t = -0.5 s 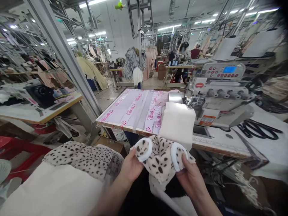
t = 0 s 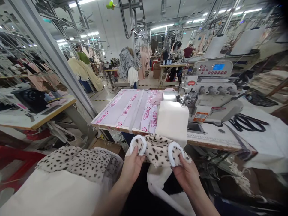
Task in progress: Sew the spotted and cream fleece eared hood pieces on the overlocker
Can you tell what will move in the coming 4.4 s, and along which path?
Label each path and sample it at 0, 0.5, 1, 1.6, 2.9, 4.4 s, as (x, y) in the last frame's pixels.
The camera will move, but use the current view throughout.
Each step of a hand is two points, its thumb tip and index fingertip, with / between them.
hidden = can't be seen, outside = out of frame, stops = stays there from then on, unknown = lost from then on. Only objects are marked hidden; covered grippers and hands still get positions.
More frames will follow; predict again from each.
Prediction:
right hand: (180, 154)/(182, 146) (185, 152)/(178, 147) (188, 155)/(181, 150) (187, 154)/(180, 150) (187, 157)/(182, 152) (184, 158)/(179, 152)

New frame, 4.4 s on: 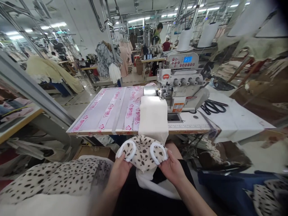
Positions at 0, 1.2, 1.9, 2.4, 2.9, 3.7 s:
left hand: (124, 152)/(126, 145) (146, 159)/(143, 150) (143, 160)/(139, 151) (138, 153)/(140, 156) (140, 155)/(139, 152) (144, 158)/(148, 161)
right hand: (167, 148)/(162, 145) (159, 154)/(156, 152) (162, 153)/(160, 151) (161, 154)/(159, 154) (160, 155)/(157, 152) (156, 159)/(154, 164)

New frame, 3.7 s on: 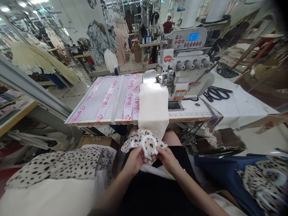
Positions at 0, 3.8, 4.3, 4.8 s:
spotted fleece hood piece with ears: (145, 144) hidden hidden (152, 99)
cream fleece hood piece: (153, 111) (153, 111) (153, 111) (164, 106)

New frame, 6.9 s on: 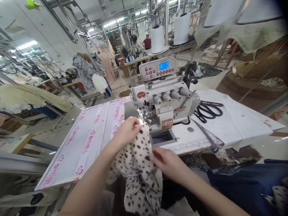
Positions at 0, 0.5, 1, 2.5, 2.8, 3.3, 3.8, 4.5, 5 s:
spotted fleece hood piece with ears: (137, 165) (138, 166) (137, 165) (138, 161) (139, 166) (140, 166) (138, 163) (134, 159) (132, 157)
cream fleece hood piece: (159, 179) (160, 168) (159, 171) (161, 160) (126, 126) (127, 124) (124, 121) (165, 172) (164, 179)
left hand: (140, 125)/(138, 127) (141, 125)/(140, 126) (140, 123)/(140, 122) (137, 121)/(138, 120) (141, 130)/(145, 126) (145, 131)/(148, 122) (136, 124)/(137, 126) (133, 110)/(135, 109) (130, 101)/(134, 96)
right hand: (152, 158)/(152, 158) (146, 125)/(149, 127) (148, 121)/(150, 124) (151, 129)/(152, 129) (148, 151)/(151, 153) (150, 149)/(155, 153) (156, 169)/(165, 175) (151, 152)/(162, 157) (145, 139)/(155, 145)

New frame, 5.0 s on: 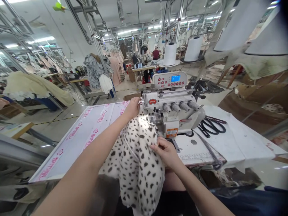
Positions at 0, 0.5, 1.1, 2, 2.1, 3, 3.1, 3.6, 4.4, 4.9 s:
spotted fleece hood piece with ears: (136, 161) (139, 157) (132, 151) (136, 150) (137, 151) (145, 177) (145, 176) (142, 161) (124, 145) (128, 136)
cream fleece hood piece: (164, 191) (163, 205) (155, 211) (154, 207) (155, 210) outside outside (165, 215) (156, 199) (147, 188)
left hand: (139, 105)/(143, 101) (118, 158)/(121, 156) (144, 205)/(145, 189) (141, 199)/(150, 190) (149, 204)/(158, 193) (150, 136)/(151, 133) (150, 136)/(152, 133) (147, 125)/(146, 125) (88, 160)/(88, 155) (117, 156)/(118, 144)
right hand: (151, 144)/(160, 151) (155, 176)/(150, 178) (151, 187)/(145, 186) (151, 192)/(151, 172) (155, 189)/(156, 167) (165, 185)/(154, 189) (164, 185)/(155, 191) (159, 166)/(161, 177) (157, 186)/(160, 170) (146, 210)/(140, 196)

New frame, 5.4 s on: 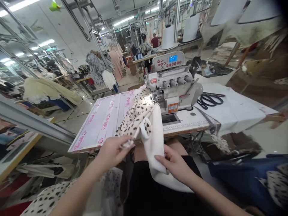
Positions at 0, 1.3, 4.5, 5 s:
spotted fleece hood piece with ears: (136, 119) (146, 127) (141, 126) (136, 115)
cream fleece hood piece: (156, 147) (164, 166) (166, 126) (161, 118)
left hand: (129, 147)/(131, 142) (156, 163)/(163, 158) unknown
right hand: (156, 156)/(153, 150) (164, 164)/(164, 172) (174, 142)/(169, 146) (167, 132)/(162, 135)

